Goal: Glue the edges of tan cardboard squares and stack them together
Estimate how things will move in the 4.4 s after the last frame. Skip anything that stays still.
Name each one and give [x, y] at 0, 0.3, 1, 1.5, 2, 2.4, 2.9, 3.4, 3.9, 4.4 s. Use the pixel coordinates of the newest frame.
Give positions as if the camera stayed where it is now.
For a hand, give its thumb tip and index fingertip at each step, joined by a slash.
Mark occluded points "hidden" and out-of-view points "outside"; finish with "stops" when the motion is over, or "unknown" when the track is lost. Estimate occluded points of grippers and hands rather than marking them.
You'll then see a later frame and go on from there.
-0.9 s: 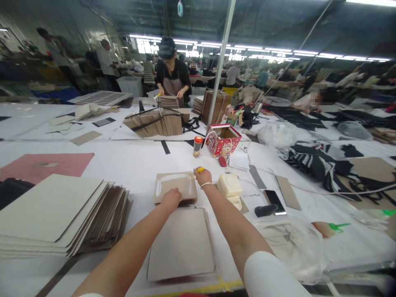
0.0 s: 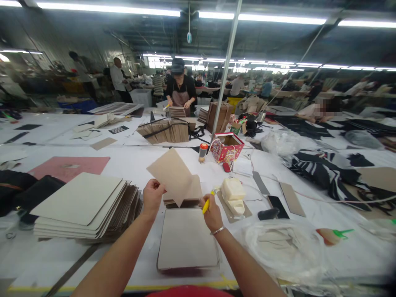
yellow glue brush: [208, 203] [205, 205] [217, 234] [213, 233] [213, 232] [212, 231] [211, 230] [212, 230] [212, 231] hidden
tan cardboard square: [173, 175] [174, 186] [187, 231] [185, 231] [186, 231] [186, 231] [186, 231] [186, 230] [185, 230] [186, 233]
left hand: [165, 183]/[162, 184] [164, 197]/[161, 194] [160, 240]/[160, 244] [160, 241]/[160, 244] [162, 241]/[161, 244] [162, 240]/[161, 244] [160, 241]/[159, 244] [161, 240]/[160, 244] [163, 241]/[161, 245] [178, 238]/[178, 228]
right hand: [203, 200]/[204, 199] [197, 201]/[201, 200] [210, 233]/[213, 233] [207, 231]/[210, 230] stops

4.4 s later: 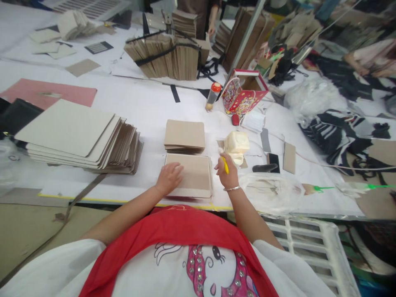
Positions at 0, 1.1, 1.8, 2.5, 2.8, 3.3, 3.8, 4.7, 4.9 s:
yellow glue brush: hidden [244, 183] [254, 197] [253, 197] [274, 203] [231, 189] [212, 178] [210, 159] [208, 160]
thin white strip: hidden hidden hidden hidden hidden [223, 182] [193, 170] [187, 157] [186, 158]
left hand: [181, 178]/[182, 170] [191, 183]/[193, 176] [191, 184]/[192, 176] [192, 184]/[193, 176] [192, 185]/[193, 176] [220, 174]/[218, 170] [188, 167]/[189, 169] [173, 159]/[170, 164] [174, 159]/[170, 165]

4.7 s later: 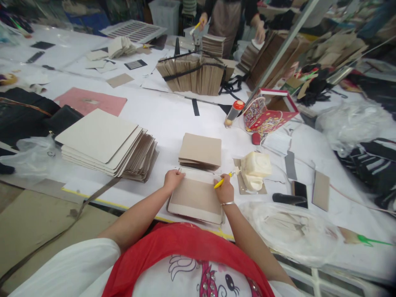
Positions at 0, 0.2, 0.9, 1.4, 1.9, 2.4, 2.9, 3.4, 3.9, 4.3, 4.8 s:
yellow glue brush: [223, 180] [221, 181] [220, 181] [205, 185] [220, 194] [200, 188] [201, 195] [298, 214] [264, 193] [278, 197] [240, 160]
white rounded board: [97, 134] [97, 134] [97, 134] [97, 134] [97, 134] [105, 144] [117, 169] [197, 198] stops
left hand: [184, 174]/[180, 179] [184, 174]/[180, 179] [183, 174]/[180, 179] [194, 190]/[196, 179] [160, 182]/[158, 169] [122, 169]/[109, 155] [129, 195]/[137, 190] [216, 234]/[221, 219] [200, 223]/[208, 207] [202, 226]/[209, 208] [202, 175]/[203, 163]
right hand: [216, 180]/[220, 177] [216, 180]/[220, 177] [216, 181]/[220, 177] [205, 188]/[202, 182] [222, 197]/[220, 187] [191, 190]/[192, 182] [195, 193]/[196, 184] [300, 207]/[286, 204] [263, 191]/[264, 188] [272, 193]/[269, 193] [234, 158]/[233, 158]

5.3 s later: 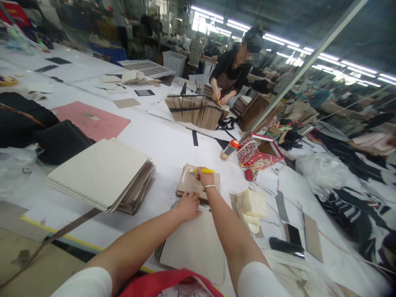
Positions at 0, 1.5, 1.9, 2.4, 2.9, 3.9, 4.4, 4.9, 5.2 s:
yellow glue brush: [203, 171] [193, 194] [263, 222] [252, 225] [258, 240] [232, 256] [232, 256] [228, 254] [228, 254]
tan cardboard square: [198, 181] [198, 181] [198, 181] [214, 171] [212, 195] [196, 235] stops
left hand: [203, 212]/[200, 202] [201, 204]/[207, 198] [205, 198]/[209, 191] [214, 185]/[211, 182] [202, 218]/[197, 202] [172, 234]/[169, 236] [174, 236]/[170, 238] [172, 233]/[169, 235] [171, 233]/[168, 236]
right hand: [199, 169]/[198, 170] [191, 194]/[188, 192] [257, 214]/[253, 205] [246, 218]/[247, 217] [247, 235]/[251, 230] [225, 252]/[228, 248] [226, 255]/[228, 249] [223, 252]/[226, 247] [222, 252]/[226, 247]

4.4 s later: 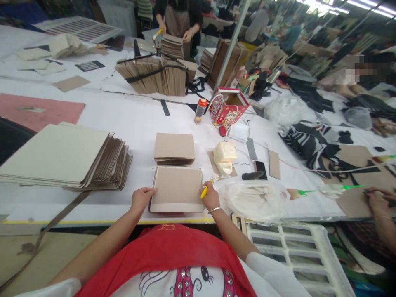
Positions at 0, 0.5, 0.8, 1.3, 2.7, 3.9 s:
yellow glue brush: [206, 190] [204, 189] [204, 190] [204, 189] [188, 168] [250, 201]
left hand: [156, 190]/[154, 193] [154, 189]/[153, 192] [153, 189]/[152, 192] [155, 190]/[153, 193] [177, 197]/[179, 188] [180, 198]/[181, 189]
right hand: [202, 190]/[203, 186] [200, 189]/[202, 186] [199, 190]/[202, 186] [201, 190]/[203, 186] [184, 166]/[183, 168] [245, 198]/[248, 195]

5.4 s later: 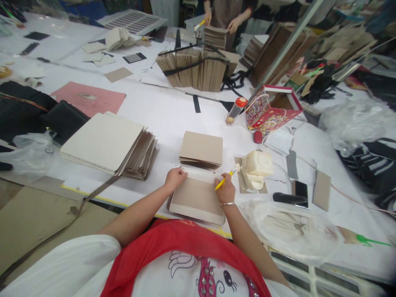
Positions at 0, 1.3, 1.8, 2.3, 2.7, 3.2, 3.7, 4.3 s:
yellow glue brush: [224, 180] [238, 186] [207, 185] [167, 173] [222, 203] [233, 216] [206, 143] [225, 135]
white rounded board: [102, 140] [102, 140] [105, 146] [122, 159] [183, 183] [199, 195] stops
left hand: [186, 174]/[182, 178] [164, 173]/[160, 166] [115, 175]/[114, 171] [138, 182]/[141, 179] [159, 200]/[166, 197] [179, 220]/[180, 211] [209, 178]/[209, 163] [209, 171]/[207, 161]
right hand: [217, 180]/[222, 176] [230, 184]/[238, 180] [197, 186]/[201, 180] [158, 175]/[164, 169] [216, 201]/[218, 196] [228, 213]/[229, 208] [202, 141]/[200, 145] [222, 131]/[220, 136]

